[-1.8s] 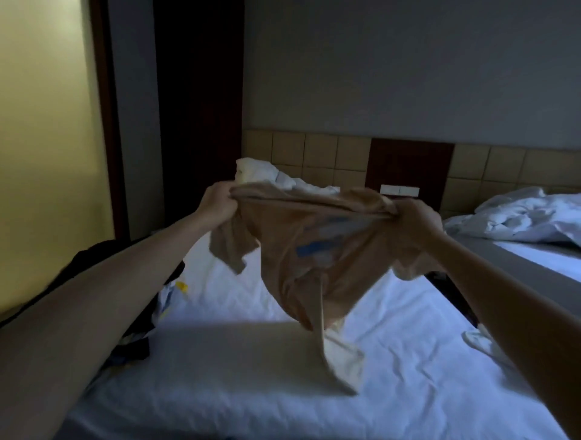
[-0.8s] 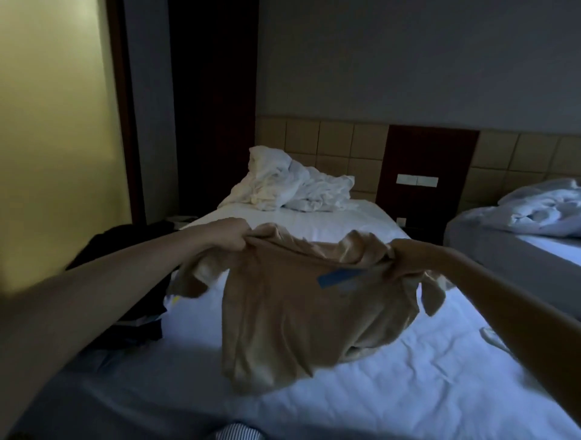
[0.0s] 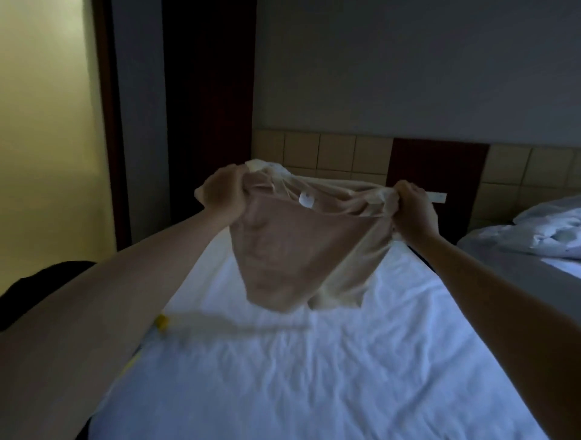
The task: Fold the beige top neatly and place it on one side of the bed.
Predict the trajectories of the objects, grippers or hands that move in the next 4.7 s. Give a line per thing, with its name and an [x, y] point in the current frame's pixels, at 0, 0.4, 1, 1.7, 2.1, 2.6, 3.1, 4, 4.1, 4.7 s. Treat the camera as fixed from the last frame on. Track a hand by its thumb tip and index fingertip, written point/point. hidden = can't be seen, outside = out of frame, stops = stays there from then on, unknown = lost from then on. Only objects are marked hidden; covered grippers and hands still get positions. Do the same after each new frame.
beige T-shirt with blue print: [309, 243] [290, 324] [289, 338] [288, 332] [316, 330] [321, 321] [326, 343] [335, 312] [329, 345] [325, 320]
left hand: [249, 176]/[246, 182] [247, 376]/[246, 345] [254, 392]/[252, 372] [277, 352]/[300, 339] [266, 313]/[248, 311] [269, 281]/[276, 266] [262, 284]/[248, 288] [196, 207]/[219, 214] [232, 273]/[217, 288] [193, 258]/[203, 238]
right hand: [400, 203]/[395, 201] [361, 404]/[352, 359] [402, 384]/[393, 371] [399, 354]/[381, 334] [413, 302]/[403, 303] [421, 264]/[419, 267] [443, 289]/[440, 295] [501, 220]/[474, 216] [471, 221]/[452, 220] [492, 237]/[480, 223]

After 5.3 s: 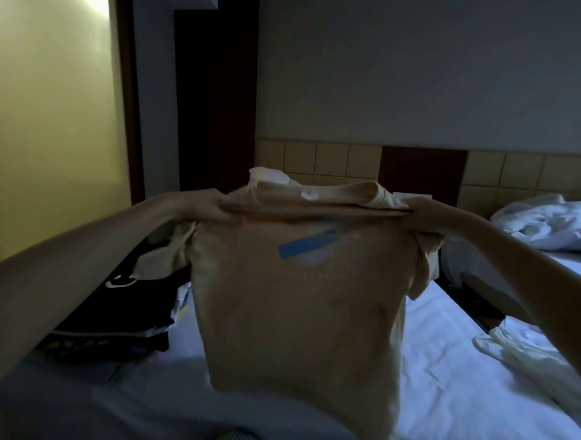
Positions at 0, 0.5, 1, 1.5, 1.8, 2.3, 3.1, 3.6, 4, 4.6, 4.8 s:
beige T-shirt with blue print: [304, 295] [305, 317] [306, 331] [302, 238] [294, 282] [298, 292] [296, 318] [298, 324] [304, 324] stops
left hand: [243, 220]/[244, 222] [248, 257]/[242, 258] [254, 268]/[253, 265] [257, 229]/[257, 228] [250, 316]/[255, 306] [250, 315]/[252, 312] [209, 331]/[202, 340] [194, 328]/[199, 315] [256, 314]/[261, 321] [275, 343]/[277, 329] [277, 364]/[278, 345]
right hand: [389, 223]/[383, 222] [383, 257]/[379, 258] [361, 272]/[362, 265] [347, 232]/[350, 222] [337, 320]/[340, 314] [360, 337]/[350, 326] [287, 378]/[290, 358] [233, 393]/[231, 388] [225, 421]/[232, 386] [240, 422]/[232, 387] [309, 384]/[301, 369]

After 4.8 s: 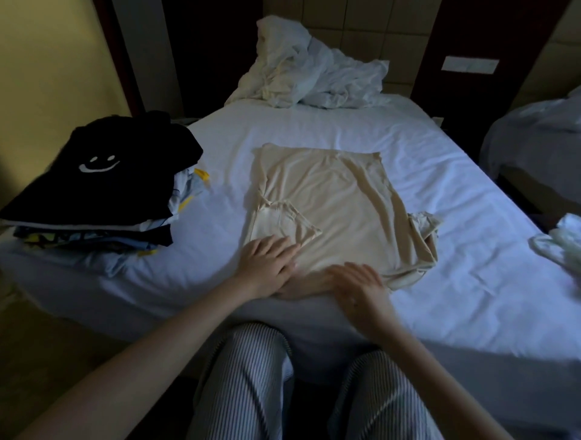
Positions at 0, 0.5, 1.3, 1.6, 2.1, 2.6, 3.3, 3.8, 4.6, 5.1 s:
beige T-shirt with blue print: [334, 218] [327, 218] [333, 221] [334, 221] [334, 218] [325, 212] [328, 216] [329, 227] [325, 288] [314, 347]
left hand: [298, 264]/[299, 242] [431, 268]/[425, 247] [425, 271]/[425, 254] [433, 278]/[435, 266] [363, 221]/[385, 219] [371, 216]/[349, 218] [368, 248]/[369, 236] [270, 296]/[270, 258] [234, 301]/[239, 298] [209, 282]/[225, 300]
right hand: [335, 286]/[326, 270] [444, 243]/[442, 236] [468, 244]/[462, 255] [501, 252]/[489, 259] [405, 221]/[399, 210] [411, 276]/[398, 250] [397, 277]/[389, 253] [392, 295]/[382, 272] [426, 340]/[436, 367] [449, 310]/[425, 317]

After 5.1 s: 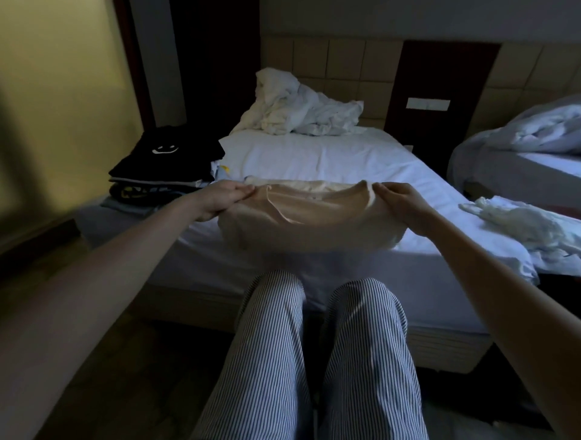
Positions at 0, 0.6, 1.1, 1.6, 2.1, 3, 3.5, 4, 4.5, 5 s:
beige T-shirt with blue print: [310, 218] [312, 216] [309, 222] [308, 217] [312, 206] [313, 214] [298, 201] [294, 184] [300, 177] [311, 118]
left hand: [253, 185]/[260, 198] [273, 163]/[270, 170] [282, 171]/[277, 169] [290, 192]/[291, 188] [305, 197]/[305, 182] [318, 196]/[307, 200] [300, 169]/[300, 173] [264, 142]/[261, 145] [272, 142]/[275, 138] [264, 108]/[271, 102]
right hand: [373, 182]/[366, 194] [344, 166]/[344, 177] [331, 171]/[337, 172] [327, 194]/[325, 187] [297, 214]/[295, 209] [316, 224]/[342, 232] [305, 202]/[302, 204] [340, 169]/[336, 173] [347, 170]/[348, 173] [366, 118]/[363, 120]

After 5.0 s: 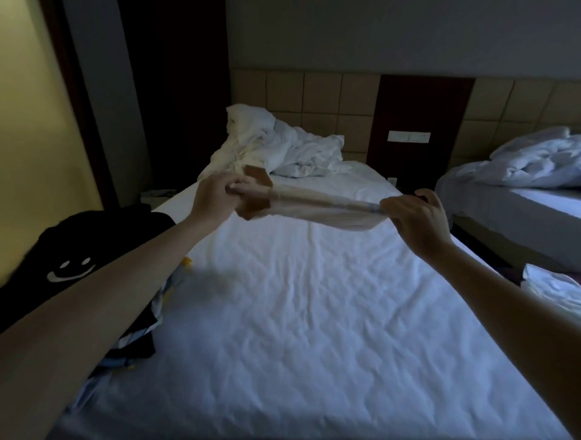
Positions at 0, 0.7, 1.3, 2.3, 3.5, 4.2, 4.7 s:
beige T-shirt with blue print: [310, 207] [301, 323] [304, 314] [302, 327] [299, 382] [105, 242] [85, 260]
left hand: [237, 194]/[247, 184] [249, 328]/[239, 318] [291, 298]/[286, 279] [266, 299]/[261, 290] [254, 330]/[253, 323] [83, 183]/[90, 185] [100, 266]/[97, 247]
right hand: [393, 207]/[388, 209] [365, 342]/[361, 337] [326, 302]/[324, 286] [320, 298]/[327, 300] [321, 334]/[318, 314] [155, 216]/[156, 199] [92, 277]/[116, 255]

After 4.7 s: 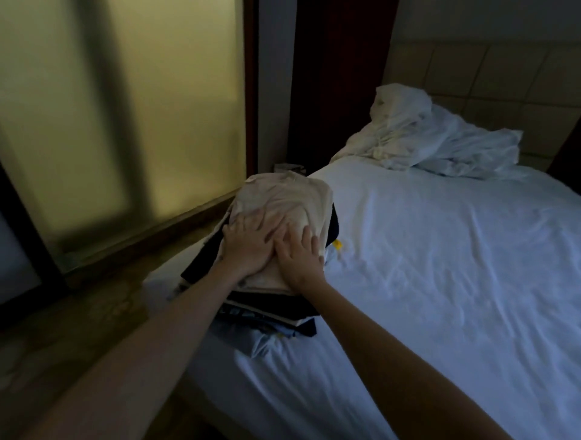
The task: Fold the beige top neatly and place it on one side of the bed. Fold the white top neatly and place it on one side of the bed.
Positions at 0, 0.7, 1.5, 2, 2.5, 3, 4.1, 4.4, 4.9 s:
beige T-shirt with blue print: [280, 222] [285, 219] [301, 223] stops
left hand: [280, 229]/[278, 210] [301, 234]/[285, 251] outside outside outside outside outside outside outside
right hand: [277, 238]/[292, 222] [333, 266]/[329, 254] outside outside outside outside outside outside outside

